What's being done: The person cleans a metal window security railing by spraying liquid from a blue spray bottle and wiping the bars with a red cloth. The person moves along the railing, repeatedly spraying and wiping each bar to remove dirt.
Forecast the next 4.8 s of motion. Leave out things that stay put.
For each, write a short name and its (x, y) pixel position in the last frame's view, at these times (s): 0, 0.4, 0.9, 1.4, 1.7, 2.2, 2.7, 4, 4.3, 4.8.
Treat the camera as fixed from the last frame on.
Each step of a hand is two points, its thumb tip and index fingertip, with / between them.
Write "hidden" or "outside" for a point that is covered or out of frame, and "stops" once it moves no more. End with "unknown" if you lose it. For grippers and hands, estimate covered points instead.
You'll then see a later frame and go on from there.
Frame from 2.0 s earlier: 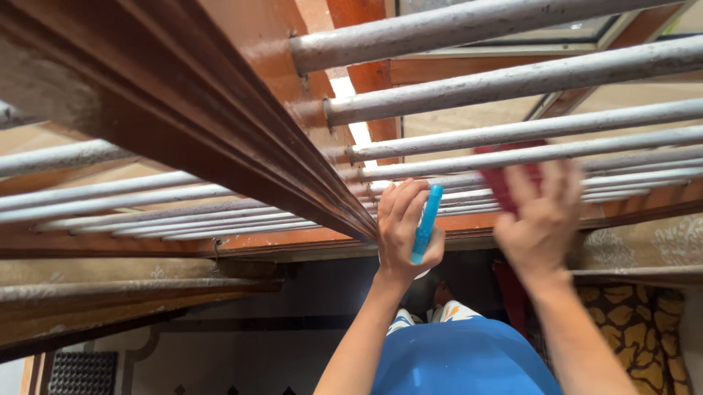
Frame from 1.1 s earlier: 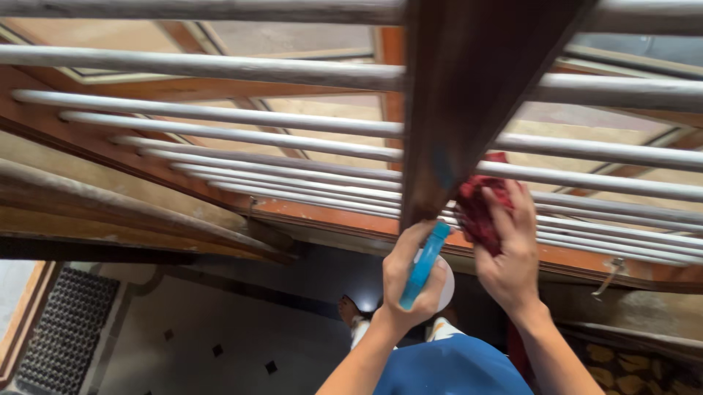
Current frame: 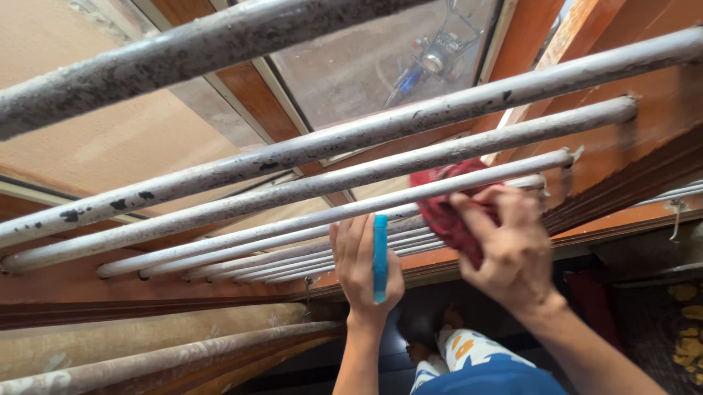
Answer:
spray bottle with blue nozzle: (380, 263) (390, 260) (392, 260) (392, 255) (393, 253) (389, 253) (385, 255) (385, 255) (389, 255) (391, 255)
red cloth: (453, 205) (445, 204) (468, 200) (475, 194) (427, 217) (443, 216) (444, 211) (424, 223) (438, 197) (438, 195)
right hand: (456, 241)/(454, 194) (459, 240)/(447, 184) (475, 235)/(459, 188) (476, 235)/(466, 174) (444, 251)/(423, 205) (461, 250)/(442, 197) (466, 253)/(445, 194) (453, 253)/(433, 199) (452, 237)/(441, 181) (455, 240)/(446, 185)

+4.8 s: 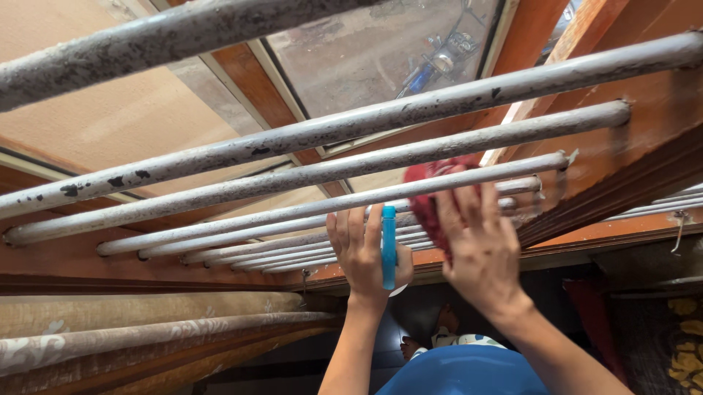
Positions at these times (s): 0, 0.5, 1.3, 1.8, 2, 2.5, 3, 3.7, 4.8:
spray bottle with blue nozzle: (390, 255) (393, 252) (390, 253) (391, 249) (391, 250) (394, 252) (399, 251) stops
red cloth: (438, 200) (434, 205) (453, 226) (443, 224) (425, 237) (446, 212) (449, 208) (471, 220) (481, 202)
left hand: (394, 244)/(380, 203) (397, 242)/(382, 203) (393, 241)/(378, 200) (396, 240)/(378, 198) (396, 240)/(378, 199) (400, 242)/(383, 201) (405, 241)/(386, 200) stops
right hand: (452, 244)/(447, 190) (454, 250)/(445, 196) (465, 255)/(459, 201) (456, 251)/(449, 194) (455, 268)/(437, 213) (462, 246)/(454, 201) (463, 242)/(456, 197) (477, 246)/(469, 195) (490, 242)/(484, 184)

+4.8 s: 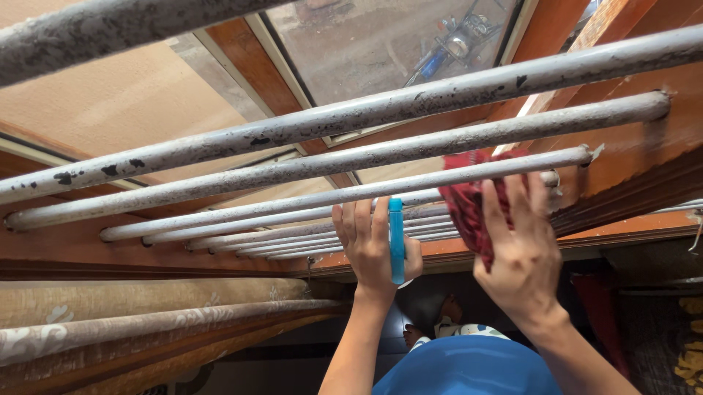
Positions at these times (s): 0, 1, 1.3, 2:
red cloth: (479, 202) (446, 206) (479, 203) (426, 228)
right hand: (486, 242)/(483, 184) (466, 253)/(462, 185) (481, 250)/(482, 177) (463, 267)/(438, 204)

